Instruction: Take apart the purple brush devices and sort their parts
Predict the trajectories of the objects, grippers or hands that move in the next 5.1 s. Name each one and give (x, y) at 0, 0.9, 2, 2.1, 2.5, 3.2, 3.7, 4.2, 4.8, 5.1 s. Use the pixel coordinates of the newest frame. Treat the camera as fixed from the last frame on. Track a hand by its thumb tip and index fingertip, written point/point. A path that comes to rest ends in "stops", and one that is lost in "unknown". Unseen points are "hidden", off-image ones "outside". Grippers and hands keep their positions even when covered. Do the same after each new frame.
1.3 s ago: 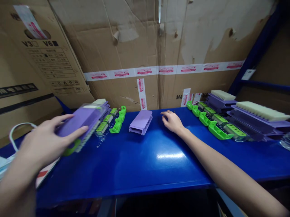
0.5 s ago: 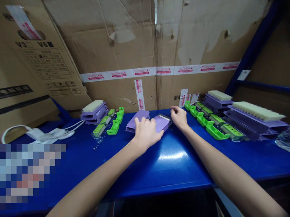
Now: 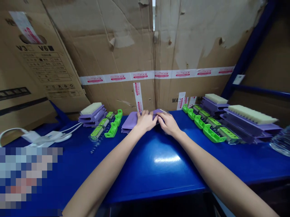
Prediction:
purple brush with green end: (157, 115) (154, 117) (155, 117) (155, 117) (155, 117) (151, 116) (151, 121) stops
hollow purple brush body: (131, 122) (83, 124) (79, 137) (79, 138) (72, 143) stops
left hand: (157, 117)/(152, 113) (88, 125)/(80, 117) unknown
right hand: (158, 117)/(155, 114) (159, 117)/(156, 114) (159, 117)/(157, 113) (159, 117)/(157, 113) (159, 117)/(156, 113) (159, 123)/(158, 110) stops

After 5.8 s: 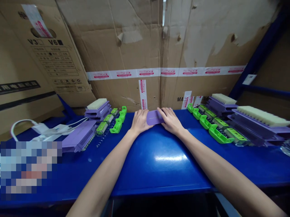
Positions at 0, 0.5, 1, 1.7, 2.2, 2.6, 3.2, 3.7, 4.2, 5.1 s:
left hand: (153, 123)/(150, 111) (152, 124)/(149, 112) (154, 124)/(151, 113) (156, 125)/(149, 113) (154, 120)/(148, 111) (151, 120)/(145, 108) (152, 123)/(153, 113) (154, 124)/(155, 115) (157, 124)/(156, 111) (161, 127)/(157, 113)
right hand: (164, 121)/(157, 108) (163, 122)/(157, 109) (164, 122)/(158, 108) (162, 123)/(160, 106) (160, 122)/(162, 107) (161, 121)/(165, 106) (159, 123)/(160, 109) (162, 112)/(165, 109) (161, 113)/(164, 104) (162, 115)/(161, 111)

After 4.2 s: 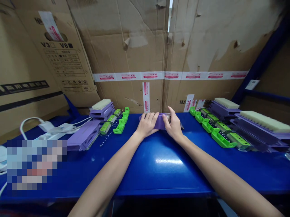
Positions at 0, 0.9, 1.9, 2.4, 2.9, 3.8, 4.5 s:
purple brush with green end: (158, 121) (158, 122) (156, 122) (154, 123) (154, 123) (152, 123) (152, 120)
clear plastic cap: hidden (170, 119) (167, 122) (165, 124) (165, 124) (166, 124) (165, 119)
dark metal tweezers: (182, 127) (182, 127) (182, 127) (182, 127) (182, 127) hidden (179, 120)
left hand: (160, 126)/(159, 113) (164, 129)/(160, 115) (159, 126)/(156, 113) (157, 128)/(153, 120) (158, 128)/(153, 117) (157, 128)/(150, 114) (156, 125)/(149, 111)
right hand: (165, 115)/(167, 106) (165, 117)/(164, 114) (159, 125)/(160, 117) (158, 129)/(158, 117) (158, 129)/(159, 115) (175, 114)/(176, 111) (179, 122)/(178, 118)

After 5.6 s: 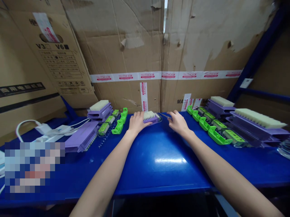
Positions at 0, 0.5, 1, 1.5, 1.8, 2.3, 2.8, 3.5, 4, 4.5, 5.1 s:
purple brush with green end: (148, 118) (149, 119) (156, 119) (154, 121) (153, 122) (151, 123) (153, 123) (153, 122) (148, 121) (146, 119) (146, 119)
clear plastic cap: (159, 117) (161, 118) (169, 117) (165, 116) (163, 115) hidden hidden hidden (163, 121) stops
small white and green lint roller: (158, 116) (160, 117) (162, 117) (165, 116) (163, 115) hidden hidden hidden (161, 121) (158, 119) (158, 118)
left hand: (151, 123)/(144, 113) (152, 124)/(146, 113) (157, 127)/(155, 115) (162, 125)/(160, 114) (160, 125)/(158, 114) (162, 128)/(161, 115) (159, 128)/(158, 117) (158, 126)/(158, 114) (153, 125)/(154, 113) (156, 127)/(151, 113) (155, 124)/(151, 112)
right hand: (169, 118)/(167, 113) (173, 121)/(171, 117) (165, 113)/(166, 111) (161, 113)/(164, 110) (159, 113)/(161, 112) (164, 113)/(164, 114) (165, 111)/(166, 115) (165, 109)/(165, 112) (164, 114)/(166, 110) (164, 120)/(167, 112) (172, 120)/(174, 120)

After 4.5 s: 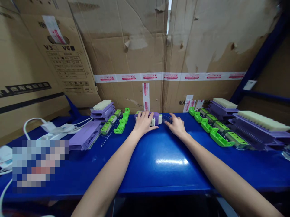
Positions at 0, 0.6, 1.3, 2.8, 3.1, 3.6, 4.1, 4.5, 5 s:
small white and green lint roller: (160, 119) (160, 119) (160, 118) (160, 118) (160, 117) (160, 118) (160, 117) (160, 116) (160, 112)
dark metal tweezers: (169, 119) (173, 121) (172, 114) (168, 117) (168, 118) (166, 119) (165, 119) (168, 118) (176, 118)
left hand: (157, 127)/(153, 113) (157, 124)/(153, 113) (158, 123)/(154, 112) (161, 117)/(160, 113) (162, 117)/(161, 114) (160, 117)/(161, 114) (160, 116)/(161, 113) (162, 115)/(160, 113) (162, 110)/(158, 110)
right hand: (166, 121)/(169, 113) (174, 121)/(175, 121) (172, 114)/(170, 113) (169, 119)/(167, 119) (169, 120)/(166, 120) (167, 121)/(165, 120) (165, 122)/(164, 118) (169, 120)/(167, 120) (178, 121)/(177, 121)

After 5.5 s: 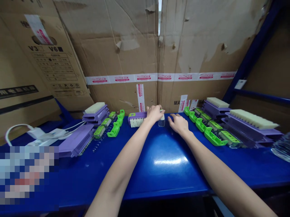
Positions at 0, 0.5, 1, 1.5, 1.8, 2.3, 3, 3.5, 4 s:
purple brush with green end: (139, 119) (139, 119) (139, 119) (139, 119) (138, 119) (143, 114) (145, 114) stops
clear plastic cap: (162, 122) (162, 122) (162, 122) (162, 123) (161, 123) (159, 124) (156, 127) (135, 128) (108, 129)
small white and green lint roller: (162, 113) (162, 116) (162, 118) (162, 121) (162, 122) (160, 124) (155, 126) (135, 127) (109, 127)
left hand: (164, 110)/(161, 110) (162, 117)/(162, 117) (163, 119)/(163, 117) (162, 119)/(159, 116) (150, 121)/(142, 114) (151, 117)/(146, 110) (158, 123)/(152, 119) (153, 131)/(151, 124) (110, 130)/(106, 121)
right hand: (169, 117)/(170, 116) (160, 125)/(163, 113) (159, 127)/(163, 111) (160, 127)/(164, 111) (160, 126)/(164, 112) (158, 128)/(162, 113) (154, 134)/(156, 113) (152, 137)/(152, 116) (152, 134)/(152, 117)

